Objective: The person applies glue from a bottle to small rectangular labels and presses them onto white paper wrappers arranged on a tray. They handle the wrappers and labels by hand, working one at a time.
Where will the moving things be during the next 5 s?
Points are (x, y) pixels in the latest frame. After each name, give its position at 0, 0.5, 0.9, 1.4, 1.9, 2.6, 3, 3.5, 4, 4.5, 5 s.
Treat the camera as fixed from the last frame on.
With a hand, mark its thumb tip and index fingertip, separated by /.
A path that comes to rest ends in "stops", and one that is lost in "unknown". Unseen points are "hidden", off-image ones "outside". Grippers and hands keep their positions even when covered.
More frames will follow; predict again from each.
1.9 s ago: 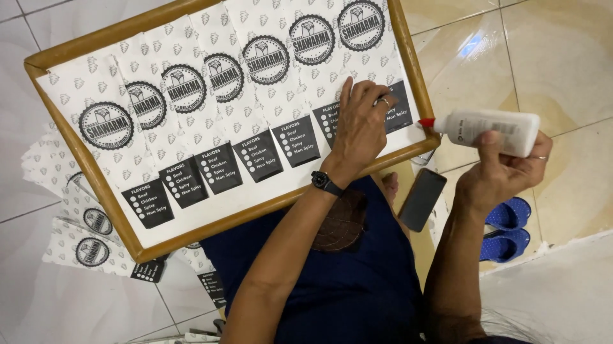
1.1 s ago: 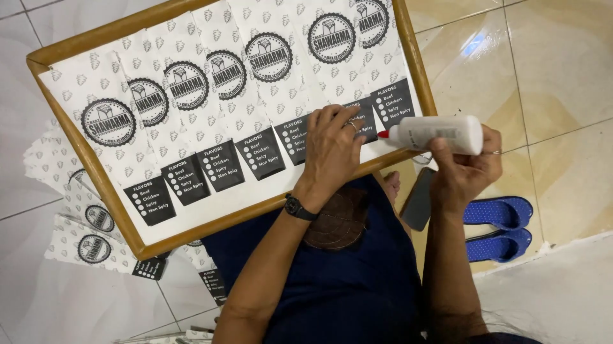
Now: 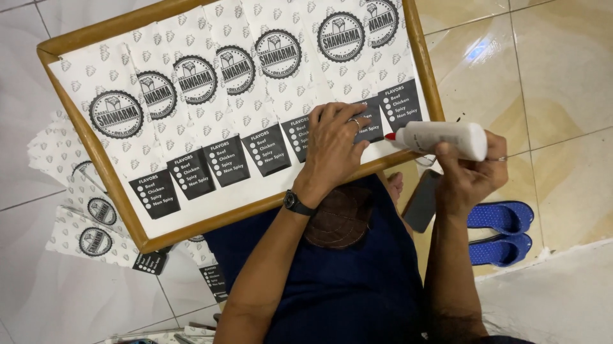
white glue bottle with red tip: (440, 140) (421, 140) (406, 145) (467, 138) (412, 143) (393, 147) (389, 149) (368, 154) (369, 153) (424, 144) (379, 146)
shawarma paper wrapper: (285, 77) (285, 77) (285, 77) (285, 77) (309, 76) stops
shawarma paper wrapper: (243, 93) (243, 93) (243, 93) (243, 93) (243, 93) (243, 93) (243, 93) (243, 93) (243, 93) (243, 93) (269, 90)
left hand: (366, 142)/(369, 122) (347, 131)/(368, 126) (346, 131)/(368, 127) (354, 122)/(360, 116) (338, 148)/(337, 133) (331, 171)/(335, 133) (335, 166)/(337, 133) (316, 145)/(335, 135) (313, 145)/(337, 136) (306, 135)/(321, 122) (298, 155)/(298, 140)
right hand: (441, 144)/(467, 138) (421, 141)/(449, 134) (406, 148)/(434, 140) (472, 143)/(498, 150) (413, 143)/(443, 134) (391, 151)/(418, 136) (388, 153)/(413, 140) (366, 161)/(387, 144) (370, 157)/(394, 142) (430, 148)/(453, 145) (381, 149)/(406, 137)

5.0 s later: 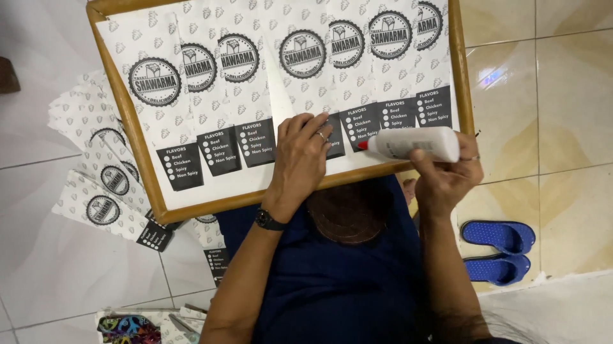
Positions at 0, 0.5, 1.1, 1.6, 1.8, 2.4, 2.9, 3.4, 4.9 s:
white glue bottle with red tip: (412, 144) (364, 150) (351, 155) (368, 151) (357, 154) (379, 149) (359, 147) (315, 152) (321, 150)
shawarma paper wrapper: (242, 82) (242, 82) (242, 82) (242, 82) (242, 82) (242, 82) (244, 83) (257, 83) (255, 84)
left hand: (327, 144)/(330, 129) (323, 167)/(323, 137) (322, 169)/(323, 135) (322, 154)/(323, 136) (307, 145)/(322, 137) (303, 139)/(322, 137) (267, 159)/(264, 145) (281, 177)/(279, 145) (258, 157)/(278, 146)
right hand: (414, 147)/(439, 138) (363, 157)/(384, 138) (342, 161)/(364, 143) (370, 154)/(393, 138) (356, 158)/(376, 142) (380, 153)/(404, 140) (363, 152)/(385, 136) (315, 161)/(332, 141) (321, 157)/(339, 138)

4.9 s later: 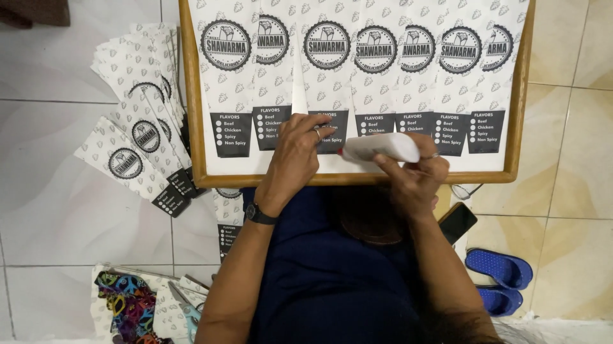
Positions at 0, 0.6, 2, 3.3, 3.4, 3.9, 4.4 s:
white glue bottle with red tip: (379, 149) (404, 147) (330, 142) (318, 143) (324, 142) (318, 143) (351, 138)
shawarma paper wrapper: (272, 65) (272, 65) (291, 71) stops
shawarma paper wrapper: (227, 69) (227, 69) (227, 69) (227, 69) (227, 69) (227, 69) (237, 76)
left hand: (310, 142)/(333, 136) (318, 143)/(340, 138) (287, 164)/(292, 139) (275, 149)/(293, 140) (273, 148)/(292, 141) (273, 145)/(292, 141) (235, 141)/(238, 128)
right hand: (377, 155)/(401, 141) (409, 150)/(433, 137) (329, 150)/(346, 133) (314, 152)/(332, 133) (323, 149)/(341, 132) (317, 151)/(335, 135) (355, 142)/(377, 127)

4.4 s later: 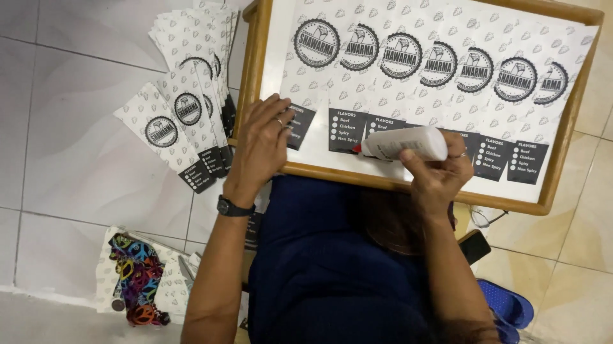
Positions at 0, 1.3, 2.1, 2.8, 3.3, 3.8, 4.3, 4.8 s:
white glue bottle with red tip: (402, 145) (326, 131) (335, 133) (385, 139) (513, 205) (383, 223) (370, 215) (370, 215)
shawarma paper wrapper: (310, 66) (318, 64) (319, 63) (320, 61) (331, 58) (318, 56) stops
left hand: (289, 128)/(295, 116) (298, 156)/(311, 116) (291, 139)/(310, 114) (286, 125)/(311, 113) (330, 121)/(339, 109) (282, 127)/(286, 116) (329, 136)/(333, 126) (506, 181)/(516, 176)
right hand: (406, 150)/(430, 139) (320, 141)/(336, 124) (334, 140)/(352, 125) (391, 147)/(411, 134) (529, 193)/(540, 190) (373, 215)/(376, 203) (413, 222)/(408, 216) (518, 183)/(524, 177)

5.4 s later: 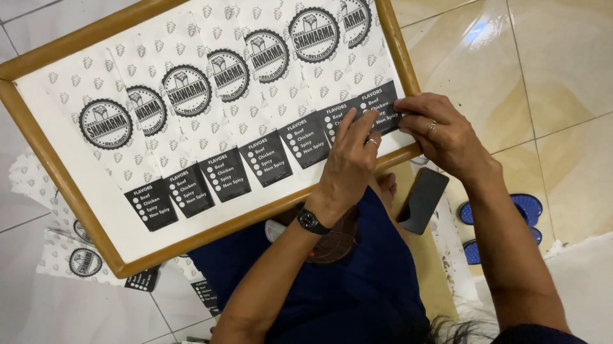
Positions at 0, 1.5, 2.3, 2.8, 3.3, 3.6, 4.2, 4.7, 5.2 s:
left hand: (377, 137)/(375, 135) (377, 128)/(371, 126) (344, 153)/(339, 143) (344, 156)/(339, 151) (343, 144)/(335, 150) (341, 147)/(334, 147) (348, 145)/(337, 141) (338, 147)/(339, 146) (307, 169)/(308, 155)
right hand: (398, 124)/(397, 123) (391, 114)/(397, 109) (360, 144)/(359, 139) (365, 147)/(366, 142) (361, 139)/(367, 139) (350, 136)/(361, 123) (360, 135)/(362, 120) (365, 135)/(363, 120) (330, 160)/(322, 154)

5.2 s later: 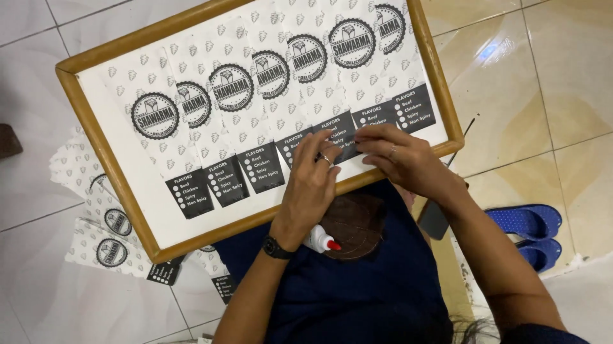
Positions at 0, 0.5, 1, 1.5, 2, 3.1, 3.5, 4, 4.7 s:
left hand: (338, 165)/(340, 150) (338, 166)/(335, 163) (335, 158)/(334, 162) (330, 160)/(329, 156) (334, 159)/(335, 153) (300, 174)/(297, 177) (297, 172)/(294, 171) (304, 167)/(299, 168) (266, 190)/(266, 181)
right hand: (363, 155)/(355, 149) (359, 154)/(357, 152) (355, 148)/(361, 150) (349, 148)/(350, 141) (357, 145)/(350, 134) (314, 162)/(319, 160) (315, 162)/(317, 156) (315, 162)/(310, 153) (290, 175)/(285, 170)

